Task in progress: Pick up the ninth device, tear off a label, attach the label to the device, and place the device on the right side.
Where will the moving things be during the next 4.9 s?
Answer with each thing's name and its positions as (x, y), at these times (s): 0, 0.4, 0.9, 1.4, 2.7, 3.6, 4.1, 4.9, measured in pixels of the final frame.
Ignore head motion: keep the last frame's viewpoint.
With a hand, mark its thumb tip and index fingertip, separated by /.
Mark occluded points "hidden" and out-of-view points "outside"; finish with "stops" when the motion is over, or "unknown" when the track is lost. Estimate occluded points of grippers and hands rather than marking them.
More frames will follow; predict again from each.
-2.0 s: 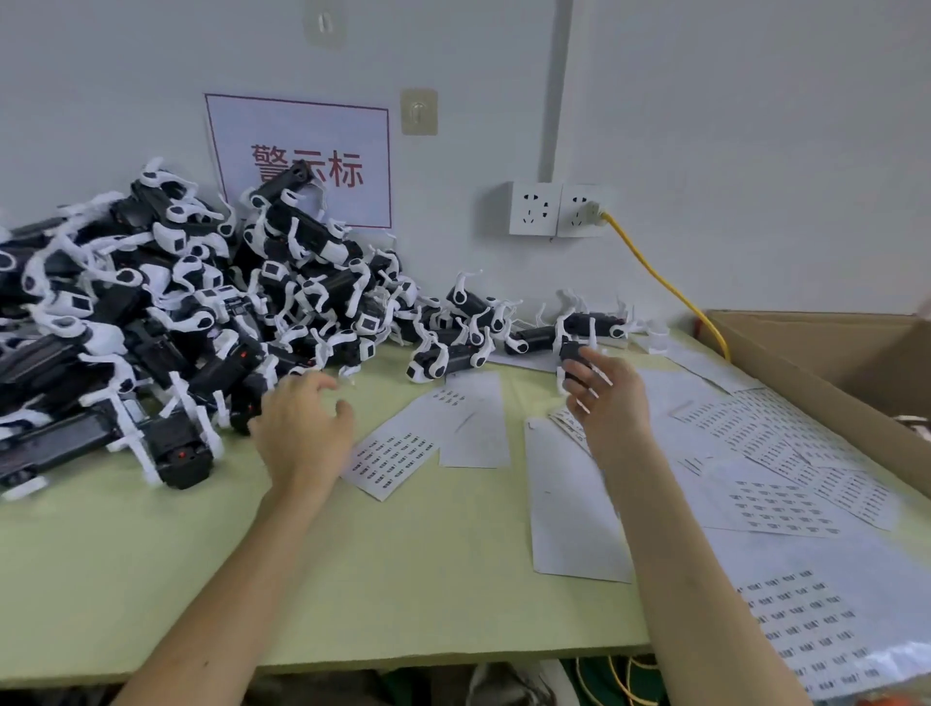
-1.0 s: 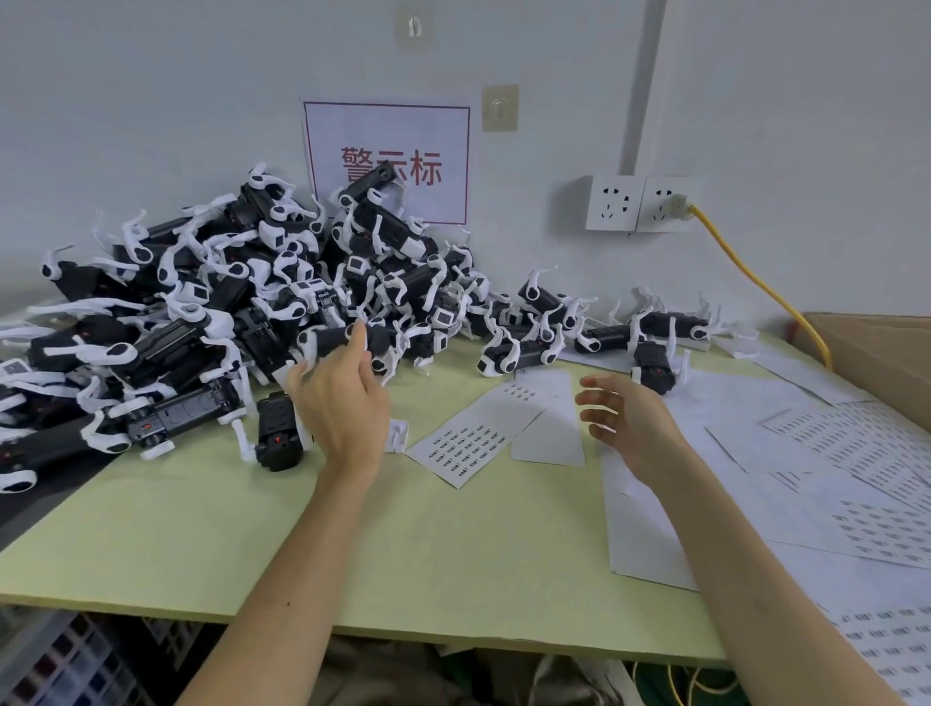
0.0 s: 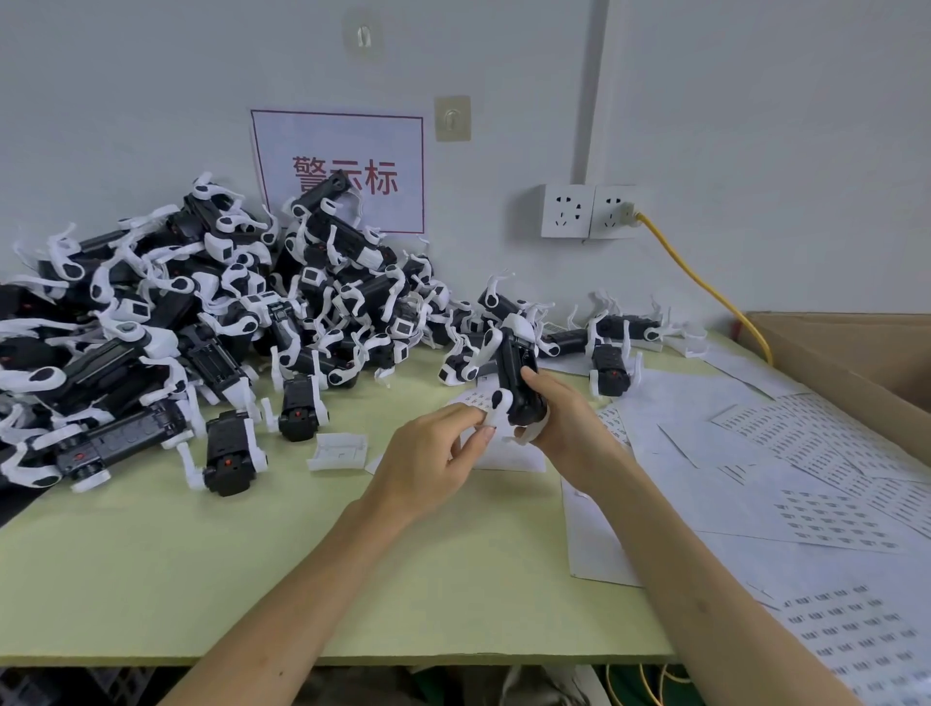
black and white robot dog toy: (518, 381) (526, 391) (534, 387) (528, 377) (544, 382) stops
narrow white label sheet: (473, 406) (473, 406) (478, 405) (467, 433) (452, 407) (456, 435) (456, 394) (452, 430)
left hand: (485, 426)/(471, 441) (491, 437)/(488, 441) (490, 437)/(490, 441) (456, 401)/(465, 413) (457, 384)/(454, 403) (466, 416)/(471, 411) (447, 412)/(439, 368) (460, 397)/(466, 405)
right hand: (514, 372)/(508, 389) (523, 364)/(504, 390) (548, 360)/(513, 370) (519, 371)/(504, 376) (463, 404)/(462, 390) (477, 407)/(475, 413) (505, 387)/(495, 379) (474, 408)/(463, 381)

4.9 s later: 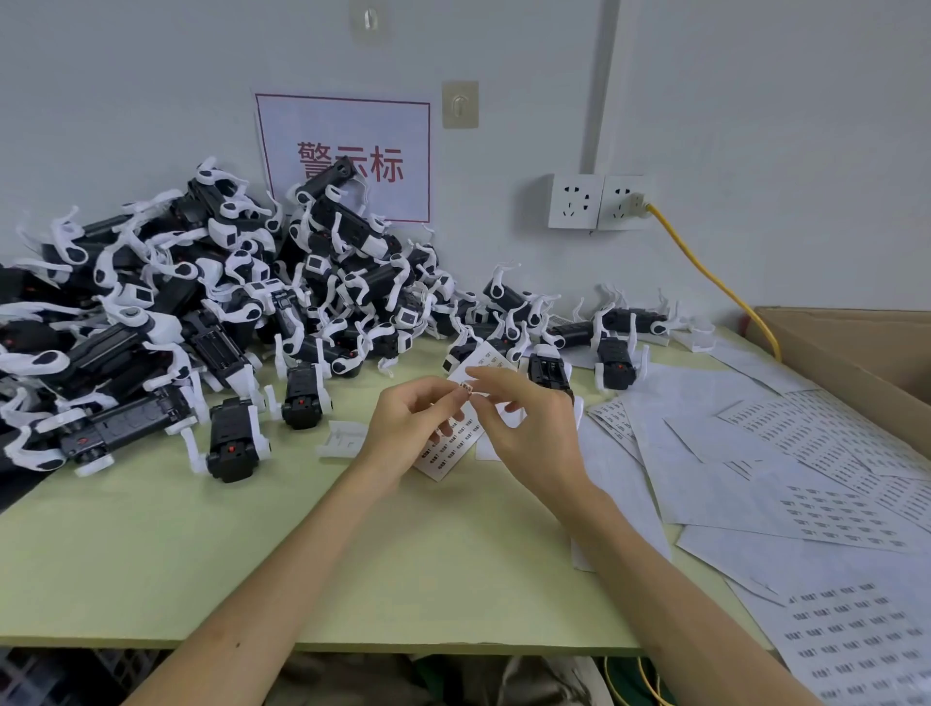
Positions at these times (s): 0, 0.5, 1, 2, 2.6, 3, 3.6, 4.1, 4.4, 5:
black and white robot dog toy: (548, 376) (548, 376) (548, 376) (508, 369) (477, 435) (459, 404) (463, 403) stops
narrow white label sheet: (457, 419) (459, 417) (465, 418) (403, 401) (376, 412) stops
left hand: (464, 387)/(470, 396) (463, 389)/(465, 393) (467, 404)/(469, 408) (450, 381)/(454, 360) (470, 404)/(483, 418) (455, 387)/(476, 396) (464, 394)/(467, 381) stops
right hand: (479, 399)/(468, 371) (480, 399)/(468, 381) (479, 404)/(478, 400) (518, 370)/(555, 317) (504, 379)/(506, 350) (554, 363)/(543, 361) (488, 389)/(486, 398) stops

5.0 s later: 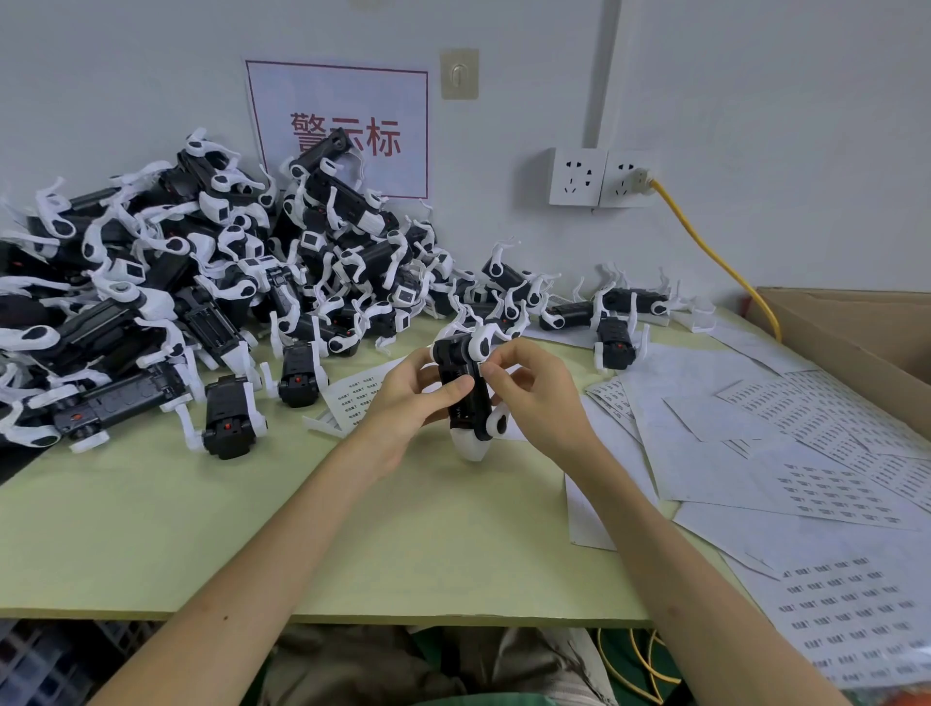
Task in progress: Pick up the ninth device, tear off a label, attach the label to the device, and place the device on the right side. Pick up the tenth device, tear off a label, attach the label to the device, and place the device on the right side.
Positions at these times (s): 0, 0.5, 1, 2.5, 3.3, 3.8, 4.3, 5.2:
black and white robot dog toy: (465, 386) (467, 386) (472, 391) (439, 397) (459, 435) (737, 234) hidden hidden
black and white robot dog toy: (298, 373) (298, 373) (298, 373) (298, 373) (298, 373) (298, 373) (298, 373) (331, 357)
left hand: (471, 379)/(466, 355) (468, 383)/(467, 351) (469, 376)/(473, 348) (444, 358)/(465, 371) (476, 391)/(512, 407) (386, 347)/(401, 346) (395, 345)/(411, 349) (331, 364)/(361, 345)
right hand: (488, 367)/(490, 374) (484, 370)/(491, 382) (483, 368)/(483, 368) (529, 363)/(516, 356) (492, 396)/(484, 404) (737, 316)/(703, 305) (547, 363)/(533, 347) (468, 428)/(464, 400)

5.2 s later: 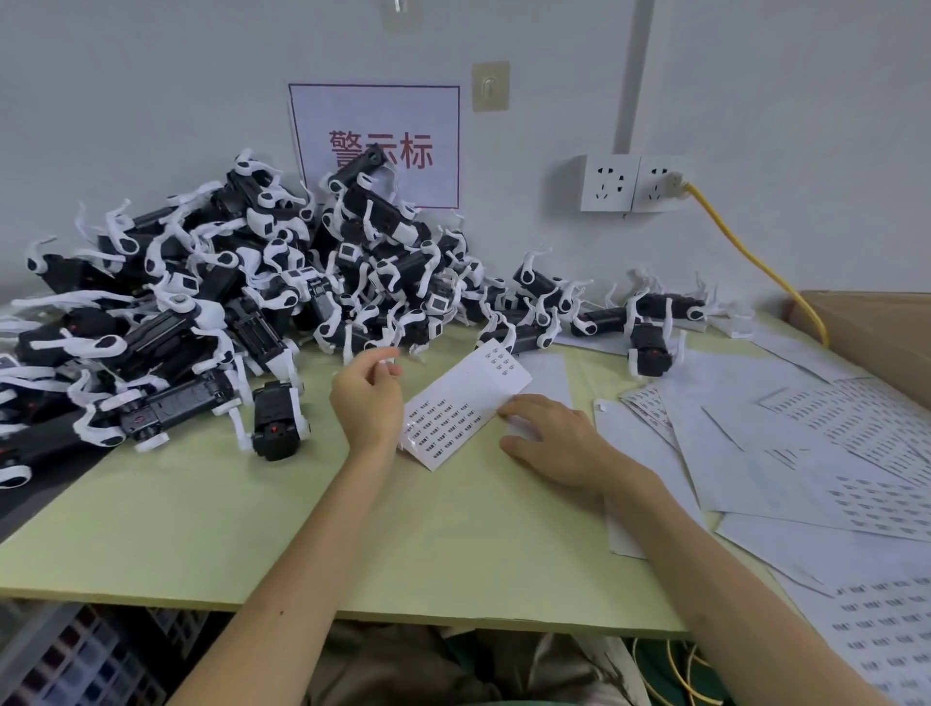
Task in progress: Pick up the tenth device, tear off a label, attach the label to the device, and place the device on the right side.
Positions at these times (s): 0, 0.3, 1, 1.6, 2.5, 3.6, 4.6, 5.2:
black and white robot dog toy: (370, 364) (378, 326) (512, 357) (506, 387) (543, 433) (478, 395) (398, 416) (415, 424)
narrow white label sheet: (458, 403) (458, 403) (458, 403) (458, 403) (458, 403) (458, 403) (514, 388) (521, 488)
left hand: (369, 371)/(398, 352) (385, 364)/(417, 350) (455, 365)/(479, 360) (482, 421)/(510, 410) (544, 437)/(565, 415) (483, 406)/(505, 386) (423, 370)/(466, 392) unknown
right hand: (502, 435)/(497, 407) (512, 414)/(504, 387) (524, 379)/(531, 352) (514, 399)/(504, 357) (546, 401)/(559, 423) (527, 373)/(497, 367) (542, 372)/(532, 340) (532, 426)/(509, 360)

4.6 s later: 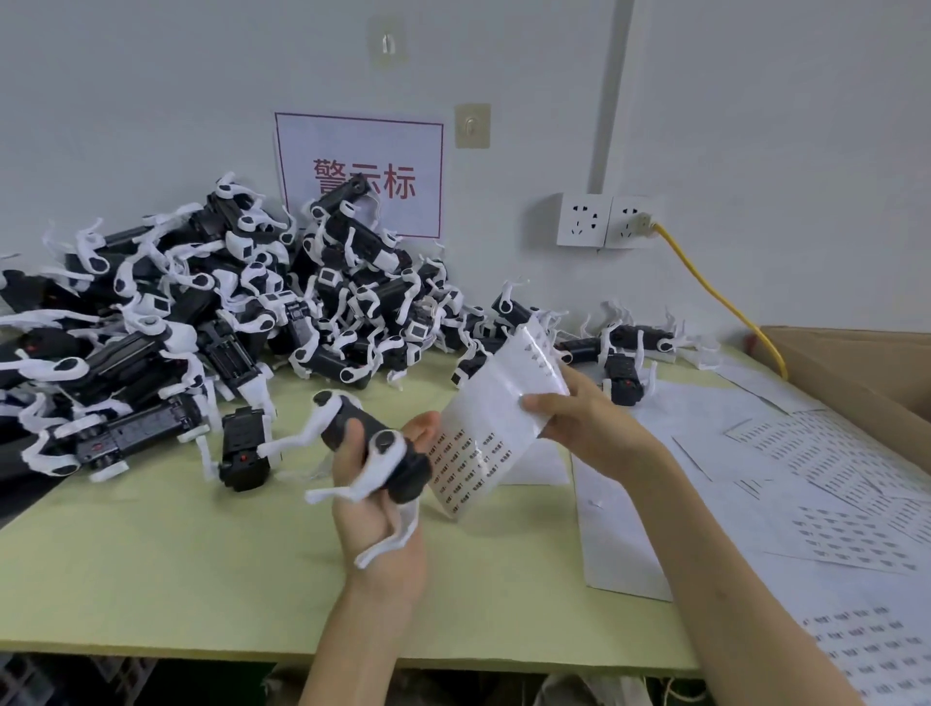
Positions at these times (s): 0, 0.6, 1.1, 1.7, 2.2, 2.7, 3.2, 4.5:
black and white robot dog toy: (374, 447) (391, 454) (405, 460) (420, 460) (435, 465) (416, 460) (415, 461) (410, 456)
narrow white label sheet: (492, 419) (497, 521) (489, 519) (486, 538) (489, 548) (487, 547) (485, 550) (479, 564)
right hand: (519, 402)/(509, 369) (509, 457)/(486, 389) (466, 448)/(471, 394) (463, 431)/(462, 423) (487, 431)/(486, 443) (469, 431)/(467, 435) (485, 425)/(477, 440) (507, 417)/(483, 380)

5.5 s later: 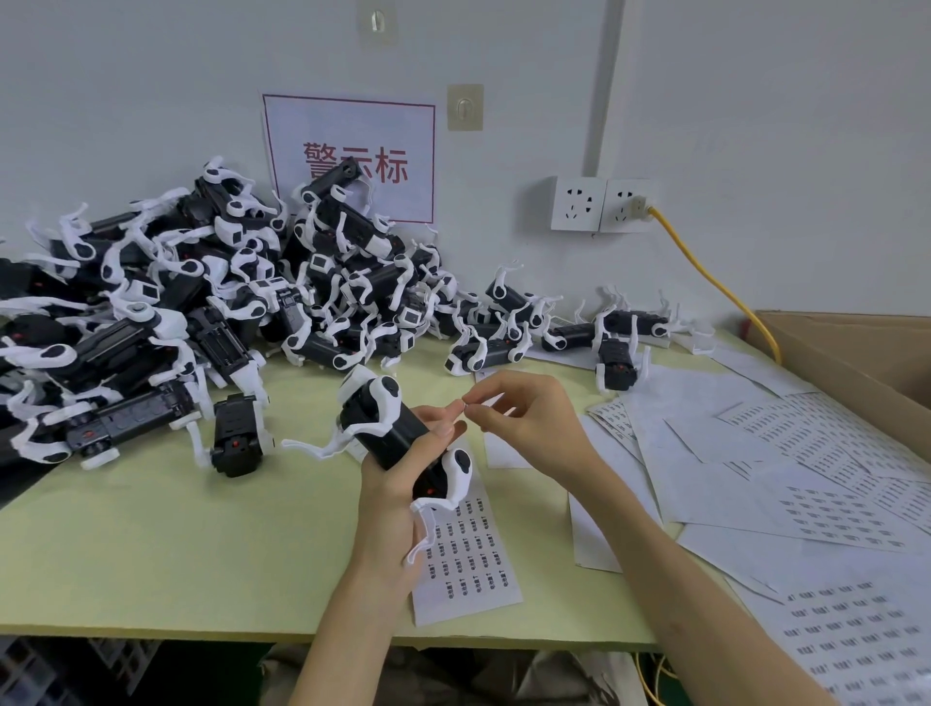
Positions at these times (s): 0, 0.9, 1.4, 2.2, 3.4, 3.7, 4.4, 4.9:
black and white robot dog toy: (400, 438) (393, 428) (459, 402) (452, 430) (438, 432) (437, 432) (446, 436) (450, 444)
left hand: (446, 425)/(452, 412) (422, 391)/(442, 400) (489, 433)/(475, 400) (448, 415)/(482, 416) (455, 432)/(437, 409) (453, 432)/(435, 415) (443, 418)/(470, 401) (450, 423)/(481, 413)
right hand: (468, 406)/(465, 404) (450, 414)/(423, 399) (501, 365)/(466, 355) (528, 349)/(507, 340) (459, 406)/(463, 415) (457, 407)/(465, 416) (458, 407)/(471, 419) (460, 418)/(478, 423)

